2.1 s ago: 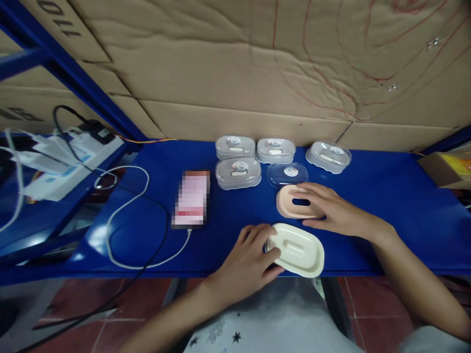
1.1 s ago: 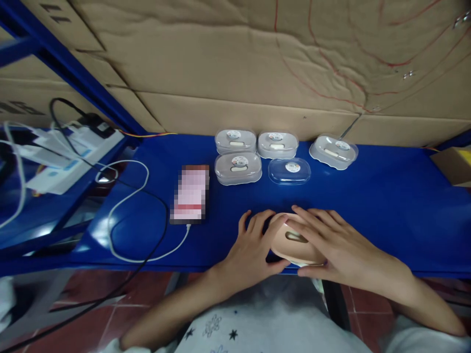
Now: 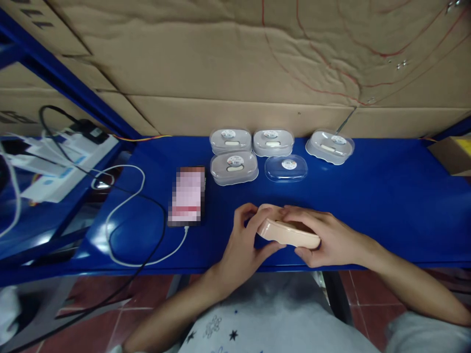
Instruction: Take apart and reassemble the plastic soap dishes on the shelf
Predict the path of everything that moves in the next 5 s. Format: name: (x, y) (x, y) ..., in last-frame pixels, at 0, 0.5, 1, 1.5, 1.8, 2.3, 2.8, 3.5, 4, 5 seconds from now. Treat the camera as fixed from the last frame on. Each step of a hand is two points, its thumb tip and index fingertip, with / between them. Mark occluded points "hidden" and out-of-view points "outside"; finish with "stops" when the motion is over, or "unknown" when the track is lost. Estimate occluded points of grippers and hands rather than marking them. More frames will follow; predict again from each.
peach soap dish body: (288, 232) (272, 219) (268, 218) (261, 215) (258, 216) (252, 218) (250, 221) (259, 227) (258, 227) (281, 181)
cream soap dish tray: (287, 224) (278, 217) (271, 215) (266, 210) (264, 209) (263, 209) hidden hidden hidden hidden
clear soap dish lid: (286, 168) (286, 168) (289, 174) (275, 199) (268, 206) (265, 215) (265, 226) (269, 236) (268, 234) (284, 174)
left hand: (277, 239)/(270, 212) (263, 231)/(249, 191) (255, 220)/(256, 200) (242, 203)/(250, 196) (243, 203)/(250, 196) (259, 227)/(249, 198) (271, 247)/(254, 207) (276, 258)/(258, 215) (264, 243)/(250, 210) (250, 209)/(257, 199)
right hand: (299, 244)/(278, 218) (289, 242)/(270, 223) (293, 189)/(294, 161) (288, 220)/(283, 180) (280, 233)/(275, 190) (280, 227)/(275, 200) (281, 222)/(279, 213) (276, 243)/(279, 217) (277, 252)/(279, 222) (302, 196)/(296, 177)

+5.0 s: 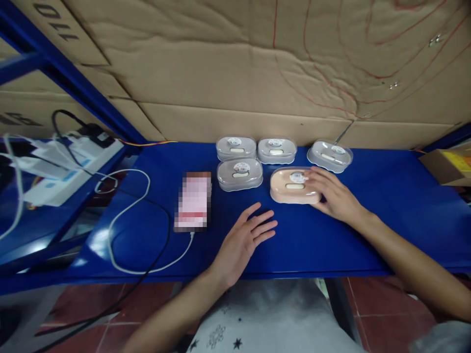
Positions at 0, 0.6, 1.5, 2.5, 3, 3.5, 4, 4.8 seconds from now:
peach soap dish body: (294, 188) (280, 176) stops
clear soap dish lid: (296, 181) (281, 170) stops
gray soap dish body: (329, 159) (329, 159) (295, 242) (274, 243) (281, 246) (316, 255) (307, 253) (310, 240)
clear soap dish lid: (331, 153) (331, 153) (297, 236) (290, 204) (297, 201) stops
cream soap dish tray: hidden hidden (291, 237) (271, 241) (278, 244) (253, 231) (273, 233) (250, 219)
left hand: (258, 215)/(263, 205) (268, 228)/(270, 227) (280, 264)/(277, 217) (257, 263)/(263, 219) (261, 267)/(266, 221) (245, 248)/(243, 211) (262, 257)/(255, 216) (248, 240)/(233, 211)
right hand: (306, 203)/(301, 185) (308, 183)/(305, 158) (306, 265)/(296, 219) (296, 222)/(291, 192) (290, 271)/(276, 237) (326, 280)/(313, 246) (292, 276)/(299, 220) (326, 261)/(320, 234)

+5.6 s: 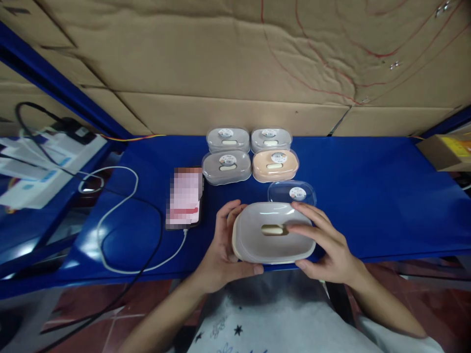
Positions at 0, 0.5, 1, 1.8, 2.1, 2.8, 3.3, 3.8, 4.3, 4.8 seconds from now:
peach soap dish body: (275, 168) (275, 168) (275, 168) (275, 168) (275, 168) (275, 168) (275, 168) (293, 183) (355, 157) (355, 153)
clear soap dish lid: (276, 162) (276, 162) (276, 162) (276, 162) (276, 162) (276, 162) (276, 162) (296, 177) (358, 152) (358, 147)
gray soap dish body: (274, 232) (263, 225) (256, 229) (262, 232) (259, 231) (327, 169) (313, 149) stops
clear soap dish lid: (292, 193) (292, 193) (303, 203) (267, 232) (262, 232) (330, 164) (315, 144) stops
cream soap dish tray: (272, 230) (262, 223) (257, 228) (265, 229) (262, 227) hidden hidden hidden hidden hidden
left hand: (263, 269)/(237, 202) (245, 228)/(235, 196) (239, 226)/(240, 200) (238, 218)/(245, 201) (237, 220)/(244, 201) (245, 224)/(255, 211) (248, 225)/(261, 221) (250, 227)/(262, 225) (251, 227)/(263, 226) (251, 227)/(260, 229)
right hand: (294, 258)/(289, 229) (288, 250)/(286, 209) (301, 221)/(307, 193) (272, 257)/(272, 224) (270, 256)/(268, 224) (330, 180)/(332, 155) (306, 164)/(302, 133) (302, 197)/(298, 167) (356, 164)/(364, 142) (231, 184)/(218, 158)

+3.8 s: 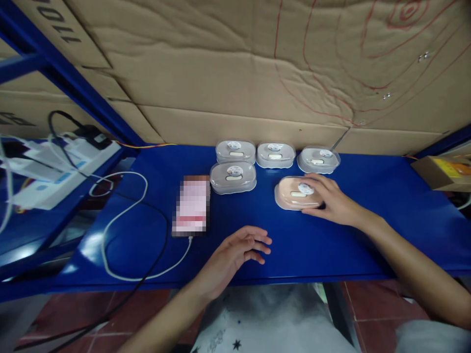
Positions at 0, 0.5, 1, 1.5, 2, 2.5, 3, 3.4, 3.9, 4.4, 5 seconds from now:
peach soap dish body: (297, 195) (355, 174) (356, 170) stops
clear soap dish lid: (300, 190) (358, 169) stops
gray soap dish with clear lid: (233, 177) (233, 177) (232, 177) (317, 203) (397, 182) (401, 183) stops
gray soap dish body: (235, 154) (235, 154) (235, 154) (235, 154) (235, 154) (235, 154) (235, 154) (238, 174) (261, 228) (263, 233) (264, 234)
clear soap dish lid: (235, 149) (235, 149) (235, 149) (235, 149) (235, 149) (235, 149) (235, 149) (238, 167) (262, 220) (263, 187) (261, 179)
left hand: (256, 237)/(267, 236) (257, 237)/(268, 237) (257, 237)/(265, 239) (259, 240)/(266, 242) (258, 238)/(266, 241) (259, 239)/(265, 242) (258, 237)/(265, 241) (255, 243)/(263, 242) (259, 249)/(236, 206) (253, 252)/(248, 210) (262, 259)/(242, 208)
right hand: (305, 210)/(301, 181) (356, 180)/(363, 160) (237, 193)/(227, 168) (326, 221)/(322, 194) (398, 192)/(409, 172) (319, 175)/(334, 154) (253, 175)/(246, 153) (245, 187)/(241, 166) (272, 245)/(259, 219) (268, 202)/(263, 183) (274, 257)/(259, 230)

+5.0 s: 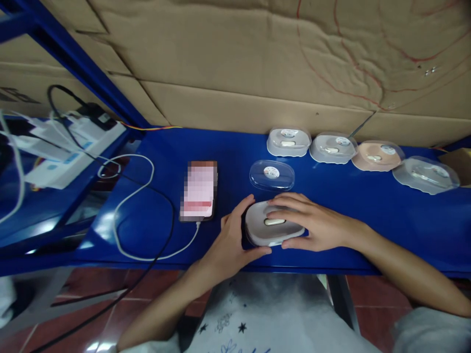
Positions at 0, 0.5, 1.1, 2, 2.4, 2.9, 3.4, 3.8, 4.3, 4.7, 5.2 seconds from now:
gray soap dish body: (273, 225) (280, 204) (277, 194) (272, 215) (269, 217) (260, 213) (255, 207) (255, 212) (256, 219) (264, 222) (265, 222)
clear soap dish lid: (272, 175) (272, 175) (272, 175) (272, 175) (272, 175) (272, 175) (272, 175) (272, 175) (287, 190) (275, 224) (273, 225)
cream soap dish tray: (274, 223) (268, 237) (275, 248) (267, 241) (263, 237) (260, 212) (255, 206) (256, 210) (256, 217) (270, 223) (269, 221)
left hand: (269, 248)/(250, 196) (250, 253)/(252, 209) (256, 272)/(264, 226) (264, 247)/(245, 198) (257, 241)/(228, 189) (240, 228)/(244, 198) (240, 223)/(240, 195) (239, 209)/(246, 198) (229, 209)/(246, 198) (241, 223)/(263, 209) (246, 231)/(263, 211)
right hand: (283, 247)/(267, 219) (285, 221)/(275, 202) (288, 235)/(271, 211) (287, 242)/(280, 231) (287, 242)/(280, 229) (269, 241)/(261, 229) (273, 236)/(258, 225) (281, 204)/(270, 180) (282, 204)/(279, 175) (269, 255)/(271, 205) (266, 251)/(269, 212)

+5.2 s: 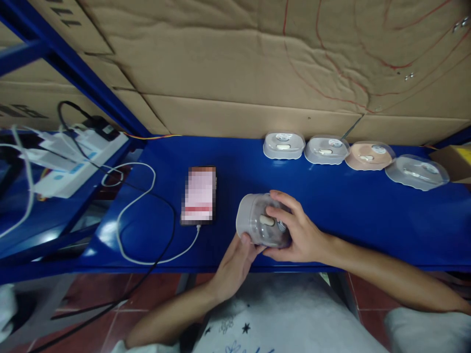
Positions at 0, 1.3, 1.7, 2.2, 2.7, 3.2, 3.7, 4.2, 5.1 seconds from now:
gray soap dish body: (261, 221) (244, 154) stops
clear soap dish lid: (269, 224) (244, 148) stops
gray soap dish body: (284, 148) (285, 201) (284, 213) (280, 211) (276, 227) (281, 192) (283, 188) (283, 188) (257, 218)
clear soap dish lid: (284, 142) (288, 195) (288, 202) (294, 173) (298, 169) stops
cream soap dish tray: hidden hidden (287, 211) (279, 212) (276, 226) (284, 232) (260, 225) (261, 220) (257, 217)
left hand: (244, 231)/(260, 212) (250, 220)/(255, 204) (252, 216)/(260, 203) (261, 233)/(253, 203) (269, 249)/(255, 205) (270, 256)/(274, 239) (266, 250)/(265, 251) (233, 217)/(252, 204) (223, 209)/(247, 206)
right hand: (264, 251)/(264, 212) (280, 218)/(273, 186) (274, 237)/(274, 187) (283, 202)/(277, 176) (286, 252)/(270, 217) (282, 217)/(279, 184) (275, 253)/(272, 240) (283, 242)/(270, 228) (274, 236)/(264, 225)

